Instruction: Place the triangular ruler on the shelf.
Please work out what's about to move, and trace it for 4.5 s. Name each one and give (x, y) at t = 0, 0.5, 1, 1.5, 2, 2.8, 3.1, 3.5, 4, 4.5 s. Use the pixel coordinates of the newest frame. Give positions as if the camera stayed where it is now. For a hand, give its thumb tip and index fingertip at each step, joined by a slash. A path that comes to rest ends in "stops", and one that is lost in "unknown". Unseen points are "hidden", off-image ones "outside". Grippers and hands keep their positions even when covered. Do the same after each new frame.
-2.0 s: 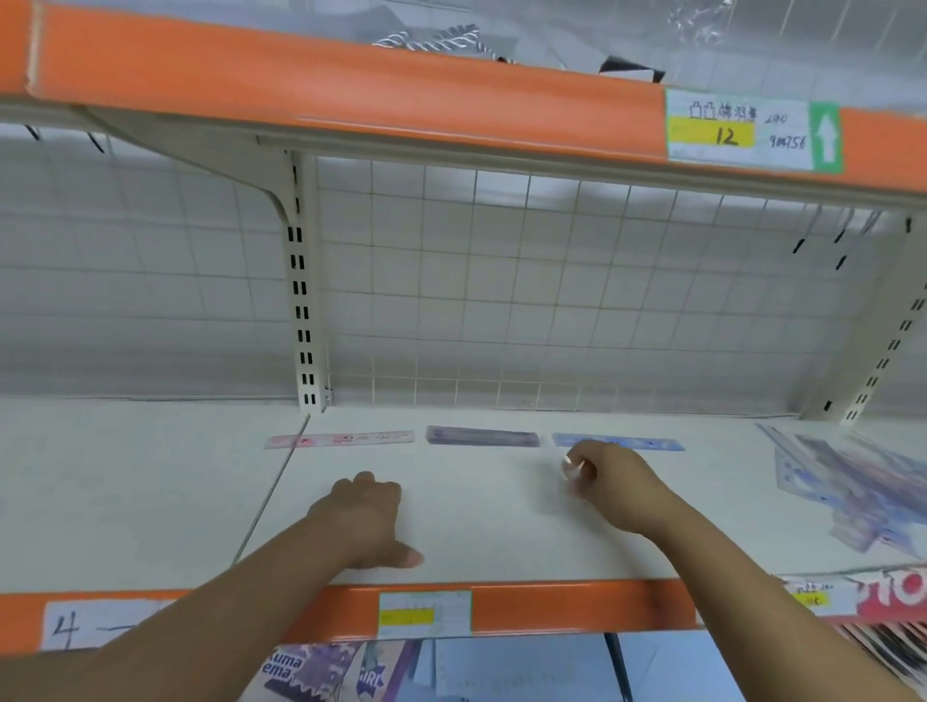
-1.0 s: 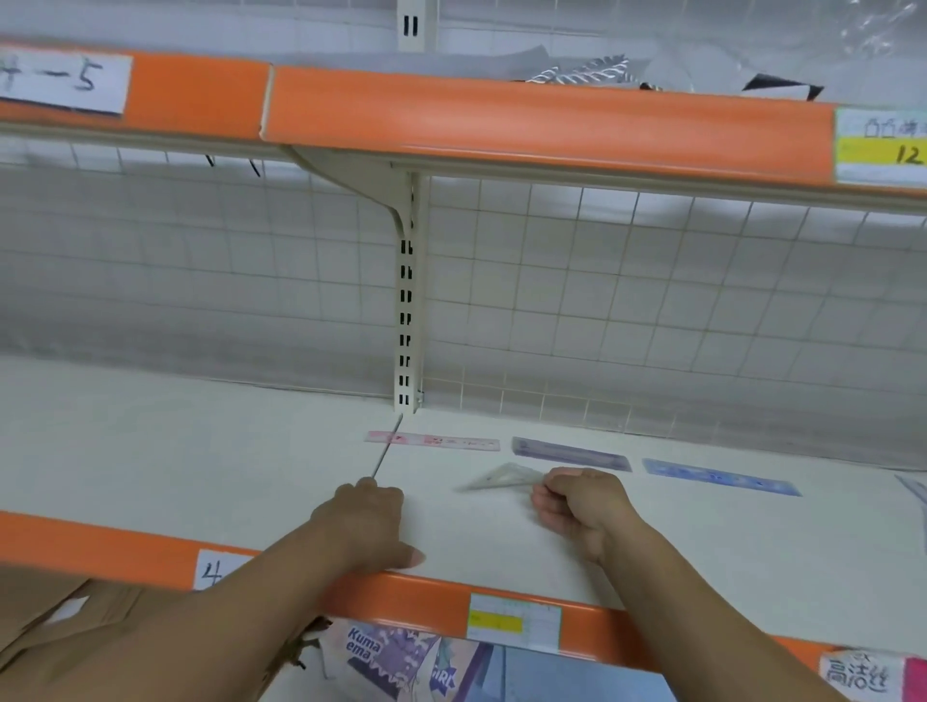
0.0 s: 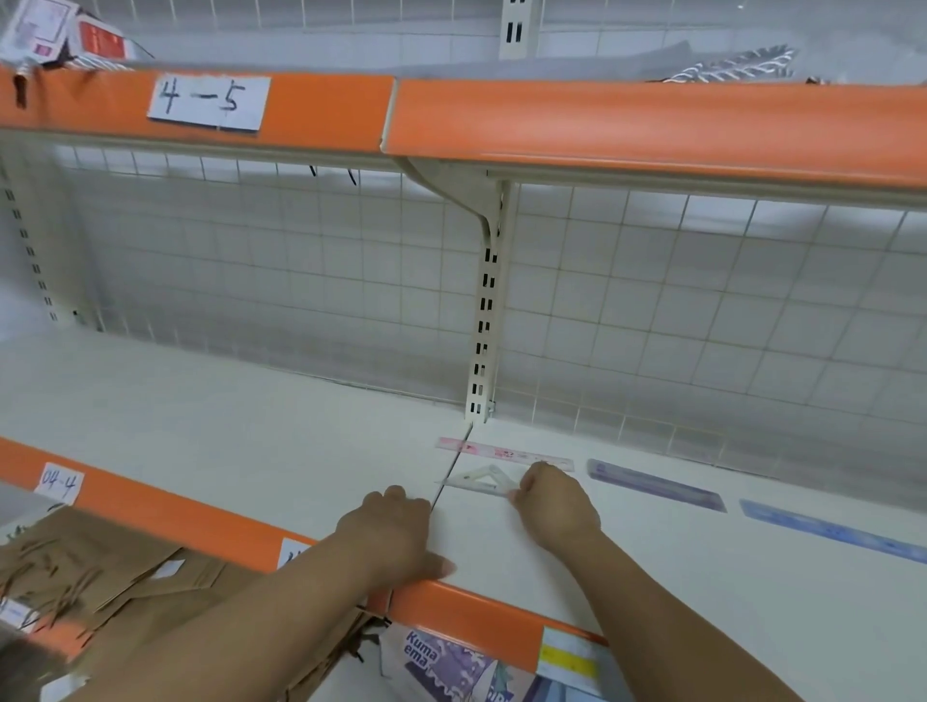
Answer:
left hand: (455, 563)/(421, 524) (455, 563)/(423, 521) (455, 561)/(421, 523) (462, 532)/(444, 514) (506, 534)/(488, 533) (836, 662)/(790, 643) outside outside outside outside
right hand: (516, 486)/(525, 493) (522, 492)/(512, 483) (524, 492)/(516, 479) (524, 503)/(534, 519) (545, 525)/(561, 550) outside outside outside outside outside

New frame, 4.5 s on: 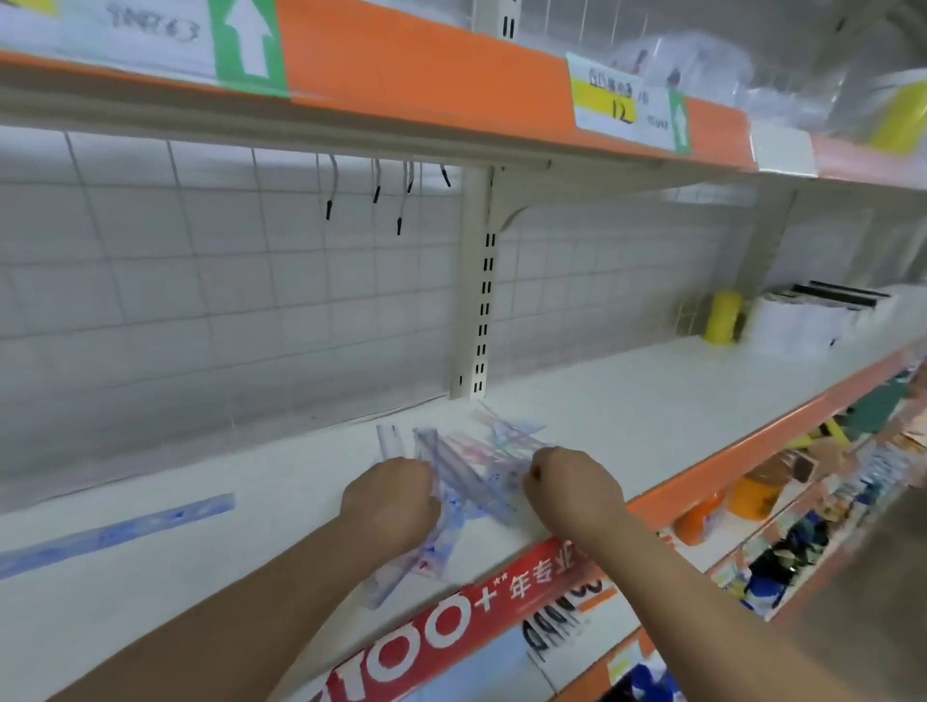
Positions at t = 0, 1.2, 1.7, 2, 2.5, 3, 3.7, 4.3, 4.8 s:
clear triangular ruler: hidden hidden hidden hidden (515, 450) (514, 446) (387, 532) outside outside
clear straight ruler: hidden (463, 449) (466, 447) (477, 457) (476, 424) (470, 446) (340, 547) hidden hidden
left hand: (423, 491)/(418, 506) (475, 471)/(452, 469) (466, 475)/(445, 459) (454, 470)/(461, 471) (447, 453)/(457, 464) (448, 473)/(432, 483) (301, 599)/(273, 624) unknown
right hand: (538, 472)/(545, 491) (540, 449)/(528, 444) (533, 450)/(529, 449) (534, 451)/(528, 446) (514, 470)/(528, 451) (513, 452)/(518, 432) (386, 558)/(383, 502) outside outside

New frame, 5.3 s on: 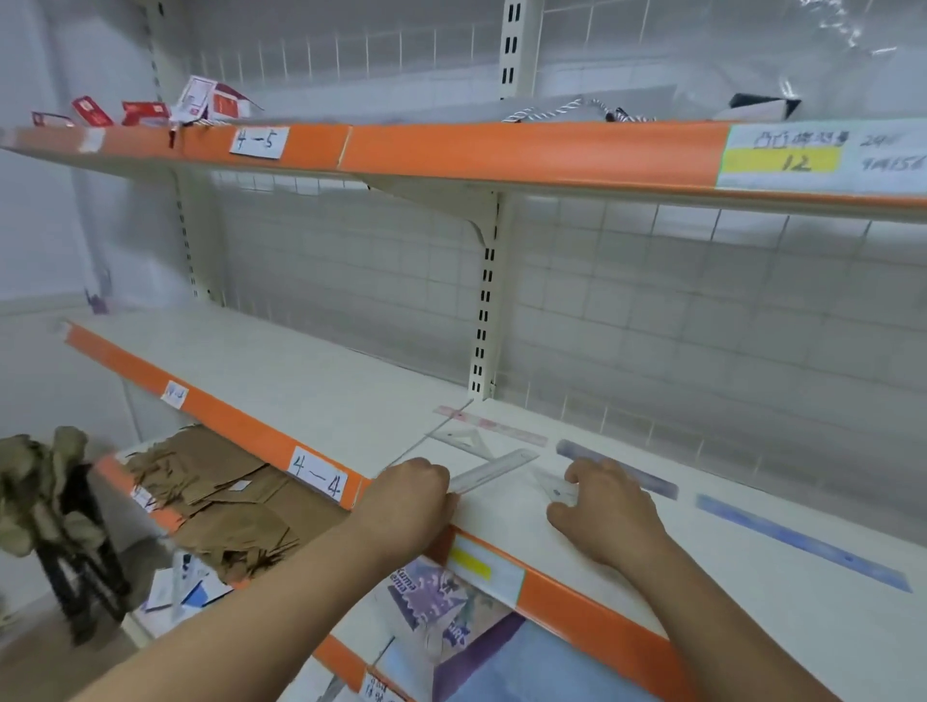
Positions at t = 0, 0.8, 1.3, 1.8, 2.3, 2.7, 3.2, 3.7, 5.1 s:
clear triangular ruler: (555, 486) (546, 505) (585, 545) (602, 562) (600, 555) (580, 538) (588, 540) (594, 526) (453, 431)
clear straight ruler: (490, 472) (488, 509) (488, 513) (483, 512) stops
left hand: (451, 484)/(429, 487) (429, 472)/(433, 473) (424, 473)/(435, 475) (420, 467)/(420, 468) (438, 497)/(424, 477) (438, 496)/(423, 476) (438, 496)/(424, 476) (438, 497)/(426, 475) (418, 484)/(398, 473)
right hand: (553, 500)/(563, 474) (542, 517)/(563, 495) (586, 551)/(599, 529) (639, 555)/(625, 519) (598, 542)/(602, 532) (588, 537)/(581, 541) (600, 554)/(598, 545) (604, 545)/(605, 538) (468, 440)/(468, 431)

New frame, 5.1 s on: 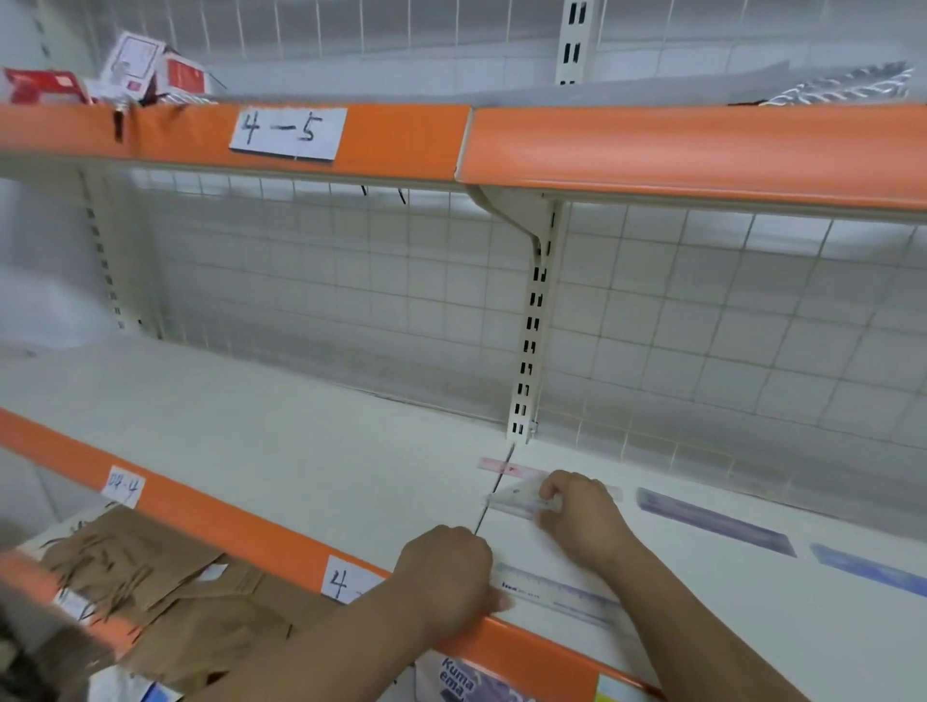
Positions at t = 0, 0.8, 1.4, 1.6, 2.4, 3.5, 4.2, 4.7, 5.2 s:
clear straight ruler: (555, 596) (555, 596) (558, 595) (581, 598) (688, 580) (687, 514) (698, 515) (713, 520) (713, 520)
left hand: (506, 588)/(468, 569) (505, 588)/(468, 564) (519, 597)/(492, 575) (539, 607)/(511, 575) (631, 635)/(593, 576) (631, 624)/(582, 573) (633, 624)/(582, 576) (653, 572)/(622, 565) (733, 669)/(696, 635)
right hand: (541, 508)/(542, 497) (541, 505)/(540, 499) (589, 615)/(592, 580) (632, 625)/(642, 600) (727, 603)/(720, 570) (726, 524)/(717, 503) (718, 522)/(714, 513) (732, 591)/(763, 613) outside

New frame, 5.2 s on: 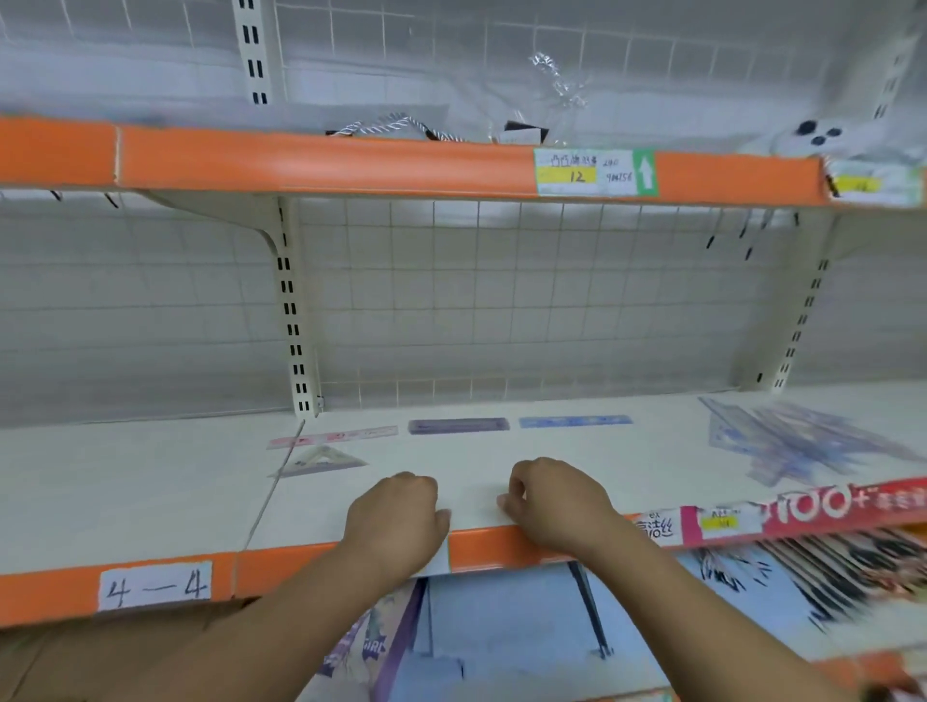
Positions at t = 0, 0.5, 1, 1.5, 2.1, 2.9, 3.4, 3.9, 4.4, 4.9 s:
left hand: (447, 497)/(432, 492) (608, 544)/(582, 539) (815, 536)/(776, 531) (901, 496)/(867, 497) (813, 431)/(801, 435) (837, 443)/(785, 428) (813, 440)/(784, 433) (801, 444)/(789, 437) (794, 432)/(769, 419) (788, 433)/(764, 422)
right hand: (500, 489)/(514, 490) (646, 546)/(660, 549) (870, 552)/outside outside (894, 441)/(906, 451) (863, 434)/(849, 431) (870, 439)/(843, 425) (865, 435)/(847, 428) (853, 435)/(830, 422) (844, 435)/(871, 427)

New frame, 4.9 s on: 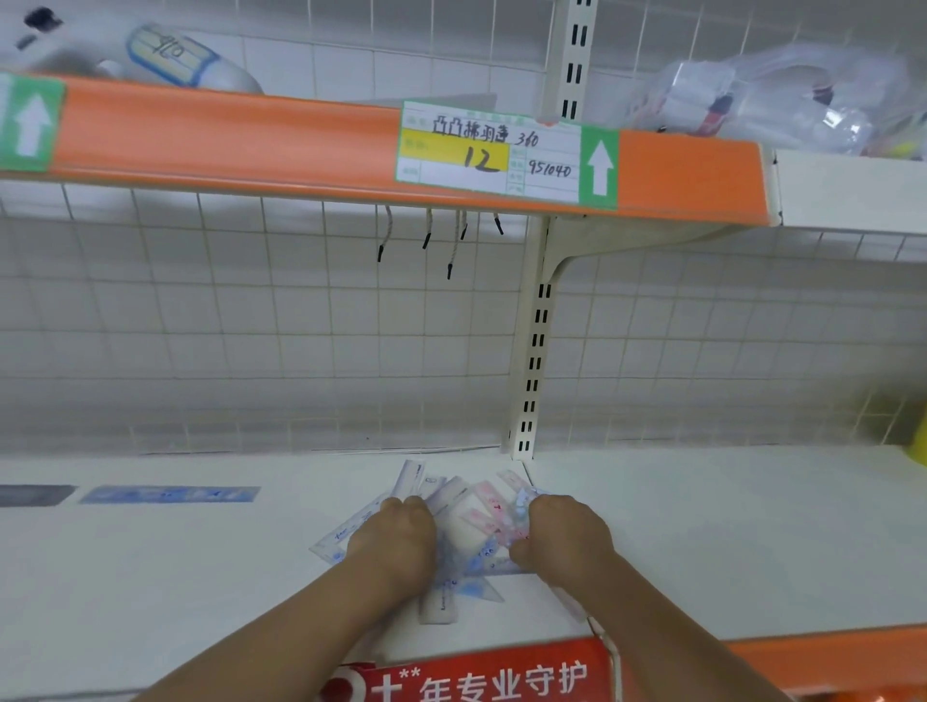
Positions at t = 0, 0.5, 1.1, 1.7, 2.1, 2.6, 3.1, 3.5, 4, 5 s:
clear straight ruler: (442, 499) (421, 506) (308, 538) outside outside outside outside outside outside outside
pink straight ruler: (500, 512) (485, 507) (390, 522) outside outside outside outside outside outside outside
left hand: (416, 537)/(411, 513) (410, 546)/(393, 522) (282, 591)/(270, 571) outside outside outside outside outside outside outside
right hand: (515, 540)/(535, 534) (507, 529)/(533, 537) (418, 550)/(445, 555) outside/(9, 655) outside outside outside outside outside outside

